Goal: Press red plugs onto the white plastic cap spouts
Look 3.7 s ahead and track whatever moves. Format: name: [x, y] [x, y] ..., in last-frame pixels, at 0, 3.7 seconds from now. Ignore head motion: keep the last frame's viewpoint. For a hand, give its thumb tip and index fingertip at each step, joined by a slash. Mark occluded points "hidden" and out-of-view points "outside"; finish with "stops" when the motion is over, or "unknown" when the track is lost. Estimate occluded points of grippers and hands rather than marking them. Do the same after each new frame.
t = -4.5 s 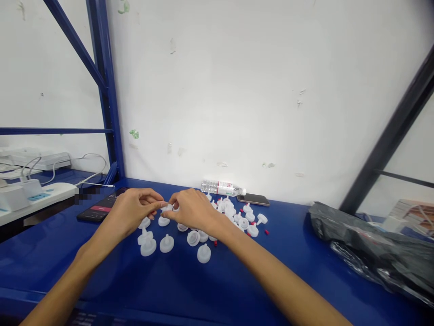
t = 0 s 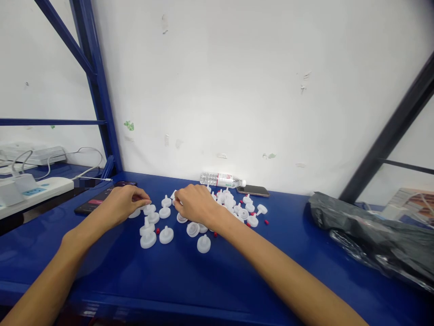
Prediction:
left hand: [152, 201]/[147, 201] [122, 213]/[116, 216]

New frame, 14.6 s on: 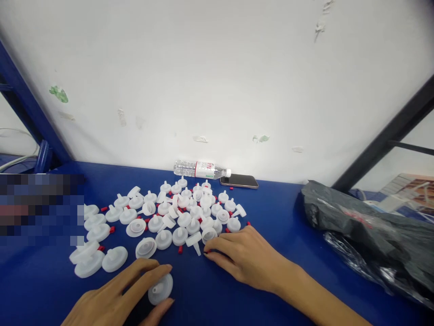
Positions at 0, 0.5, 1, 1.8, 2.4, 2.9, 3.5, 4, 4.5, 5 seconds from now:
white plastic spout cap: hidden hidden [171, 309] [178, 298] [154, 249] [131, 201] [119, 184] stops
small red plug: hidden hidden [180, 300] [182, 290] [152, 238] [123, 189] hidden hidden hidden [117, 177]
right hand: [206, 255]/[205, 253] [198, 259]/[200, 258] [165, 311]/[163, 306] [174, 299]/[165, 297] [174, 310]/[168, 261] [202, 258]/[188, 245] [204, 266]/[183, 266] [208, 250]/[192, 254] [204, 252]/[191, 235] [206, 245]/[208, 245]

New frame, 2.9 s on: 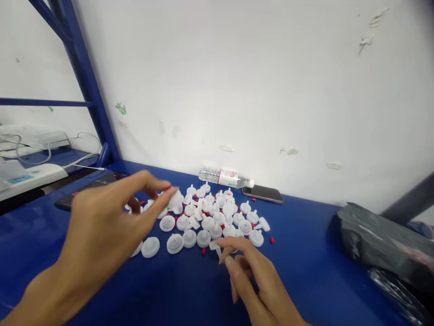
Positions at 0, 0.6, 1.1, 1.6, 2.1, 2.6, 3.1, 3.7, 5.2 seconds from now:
white plastic spout cap: [174, 198] [155, 182] stops
white plastic spout cap: [232, 243] [232, 243] [232, 243] [232, 243] [232, 241] [241, 245] [239, 249] [227, 265] [149, 150]
small red plug: [167, 187] hidden hidden hidden [156, 176] stops
small red plug: [203, 251] [203, 251] [203, 251] [203, 251] [203, 251] [204, 255] [204, 258] hidden [148, 142]
left hand: [169, 189]/[164, 194] [160, 177]/[154, 173] [159, 177]/[153, 174] [160, 177]/[155, 175] [158, 164]/[154, 164] [191, 252]/[202, 254] [194, 257]/[203, 261] [209, 263]/[220, 265] [153, 142]/[149, 143]
right hand: [228, 262]/[214, 247] [231, 269]/[211, 265] [234, 255]/[218, 255] [227, 257]/[216, 238] [230, 251]/[233, 251] [236, 249]/[245, 258] [228, 257]/[234, 240] [210, 287]/[213, 256] [231, 248]/[216, 248]

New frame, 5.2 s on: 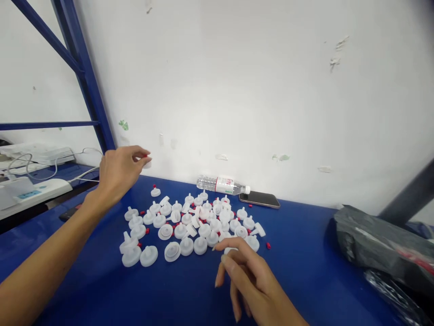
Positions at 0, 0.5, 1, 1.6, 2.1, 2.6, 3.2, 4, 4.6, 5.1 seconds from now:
white plastic spout cap: [146, 163] [140, 193] [143, 193] [143, 193] [143, 193] [143, 193] [143, 193] [143, 193] [143, 193] hidden
white plastic spout cap: [252, 243] [252, 243] [252, 243] [270, 219] [283, 201] [280, 200] [278, 200] [253, 214] [252, 219] hidden
small red plug: [146, 156] [144, 172] [142, 187] [142, 187] [142, 187] [142, 187] [142, 187] [142, 187] [142, 187] hidden
small red plug: [268, 245] [268, 245] [268, 245] [268, 245] [268, 245] hidden hidden [247, 211] hidden hidden
left hand: [151, 155]/[148, 156] [149, 188]/[144, 189] unknown
right hand: [221, 251]/[210, 254] [215, 259]/[206, 269] [215, 262]/[206, 271] [217, 266]/[215, 234] [274, 206]/[269, 198] [284, 201]/[276, 194] [281, 203]/[274, 196] [256, 223]/[253, 203] [254, 226]/[251, 206] [269, 213]/[263, 194]

